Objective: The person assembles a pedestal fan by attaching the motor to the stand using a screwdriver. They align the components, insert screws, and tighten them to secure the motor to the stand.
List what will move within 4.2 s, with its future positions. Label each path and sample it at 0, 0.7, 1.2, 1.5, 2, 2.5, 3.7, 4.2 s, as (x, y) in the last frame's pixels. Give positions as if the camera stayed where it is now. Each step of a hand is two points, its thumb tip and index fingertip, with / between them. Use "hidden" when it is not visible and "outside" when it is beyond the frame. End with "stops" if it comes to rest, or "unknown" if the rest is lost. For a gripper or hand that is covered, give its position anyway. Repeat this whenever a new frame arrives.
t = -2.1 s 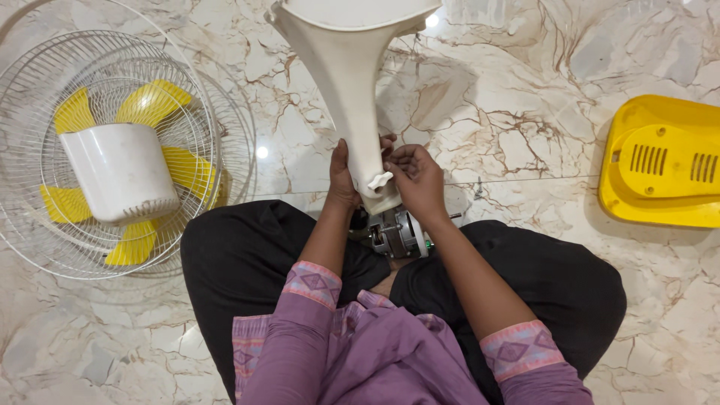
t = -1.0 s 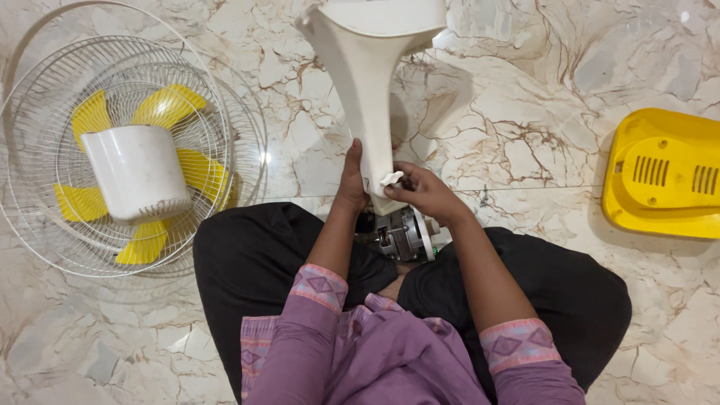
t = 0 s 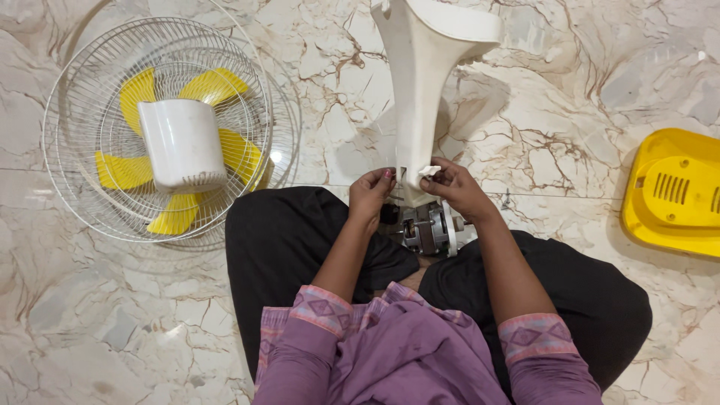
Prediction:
left hand: (389, 172)/(392, 171) (393, 179)/(396, 170) (393, 176)/(399, 172) (388, 177)/(398, 175) (390, 177)/(402, 179) (394, 176)/(404, 184) (387, 176)/(399, 182) (386, 171)/(400, 178)

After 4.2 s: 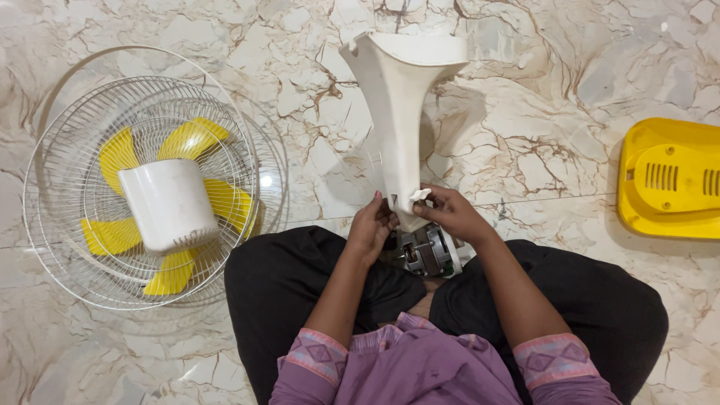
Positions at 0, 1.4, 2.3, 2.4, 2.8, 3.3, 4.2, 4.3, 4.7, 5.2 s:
white fan stand with motor: (401, 139) (450, 141) (436, 143) (435, 142) (435, 142) (419, 138) (412, 138) (415, 142) (442, 147) (439, 147)
left hand: (379, 194)/(393, 198) (427, 211)/(429, 204) (416, 202)/(419, 196) (415, 203)/(418, 197) (415, 205)/(417, 200) (418, 206)/(413, 196) (409, 192)/(414, 194) (412, 193)/(415, 196) (429, 196)/(428, 207) (424, 194)/(428, 199)
right hand: (416, 210)/(408, 191) (465, 206)/(445, 193) (452, 201)/(440, 197) (452, 200)/(439, 198) (453, 199)/(439, 194) (432, 202)/(427, 195) (445, 224)/(449, 184) (478, 225)/(479, 193) (526, 239)/(525, 225) (492, 239)/(494, 242)

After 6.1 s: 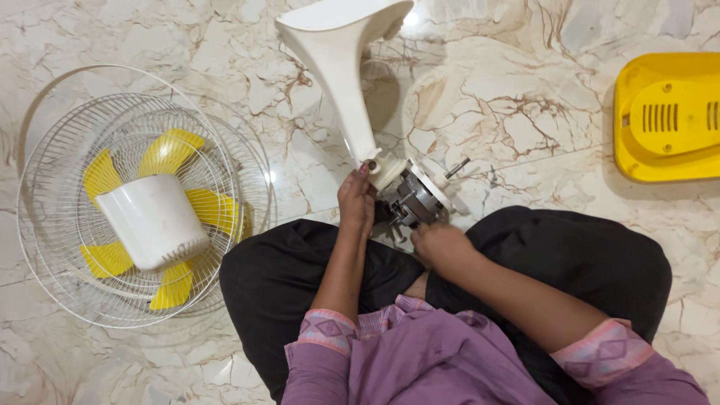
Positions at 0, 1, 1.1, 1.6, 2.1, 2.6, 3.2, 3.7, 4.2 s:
white fan stand with motor: (354, 118) (342, 122) stops
green-handled screwdriver: hidden hidden hidden hidden (391, 196) (370, 188) (366, 186) (359, 183) (351, 179)
right hand: (422, 246)/(422, 242) (418, 250)/(417, 248) (421, 252)/(420, 248) (442, 259)/(424, 246) (411, 218)/(403, 197) (388, 204)/(372, 185) (376, 202)/(363, 181) (367, 197)/(359, 178) (346, 188)/(349, 167)

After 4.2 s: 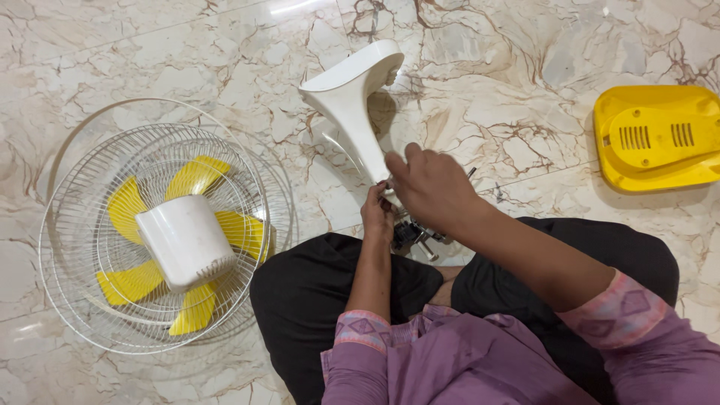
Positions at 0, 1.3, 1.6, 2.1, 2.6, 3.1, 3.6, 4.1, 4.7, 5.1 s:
white fan stand with motor: (363, 139) (367, 140) (366, 141) (370, 147) (374, 147) stops
green-handled screwdriver: (395, 180) (401, 181) (415, 190) (411, 181) (431, 178) (421, 183) (427, 175) (431, 178) (424, 185) (432, 176)
left hand: (381, 184)/(385, 185) (385, 186)/(390, 188) (388, 190)/(396, 190) (390, 193)/(396, 196) stops
right hand: (396, 184)/(399, 166) (407, 190)/(402, 166) (409, 190)/(434, 194) (428, 192)/(409, 165) (410, 170)/(440, 175) (429, 190)/(418, 165) (424, 179)/(428, 159) (414, 180)/(444, 180) (427, 192)/(418, 172) (409, 177)/(441, 173)

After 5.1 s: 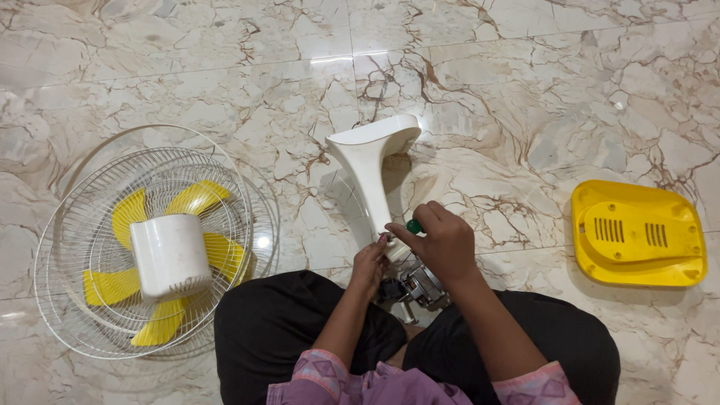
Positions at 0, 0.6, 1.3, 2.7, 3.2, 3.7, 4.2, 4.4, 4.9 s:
green-handled screwdriver: (412, 227) (409, 233) (407, 236) (411, 236) (407, 242) (403, 238) (407, 236) (400, 240) (413, 239)
right hand: (391, 225)/(420, 226) (411, 234)/(419, 220) (409, 243)/(413, 224) (406, 236)/(414, 219) (408, 230)/(423, 240) (413, 247)/(406, 225) (407, 239)/(413, 221) (411, 251)/(403, 231) (401, 237)/(410, 227)

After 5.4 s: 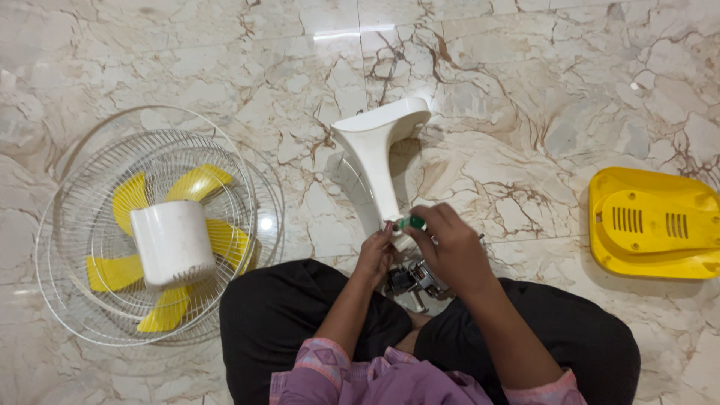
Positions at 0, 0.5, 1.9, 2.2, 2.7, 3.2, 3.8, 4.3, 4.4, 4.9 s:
green-handled screwdriver: (411, 223) (407, 219) (411, 226) (402, 225) (403, 227) (406, 223) (409, 217) (399, 226) (394, 227) hidden
right hand: (409, 228)/(414, 211) (408, 225)/(406, 207) (410, 215)/(419, 205) (409, 227)/(408, 211) (401, 219)/(413, 215) (398, 246)/(376, 222) (402, 217)/(417, 208) (416, 228)/(413, 218) (416, 234)/(412, 225) (391, 231)/(400, 224)

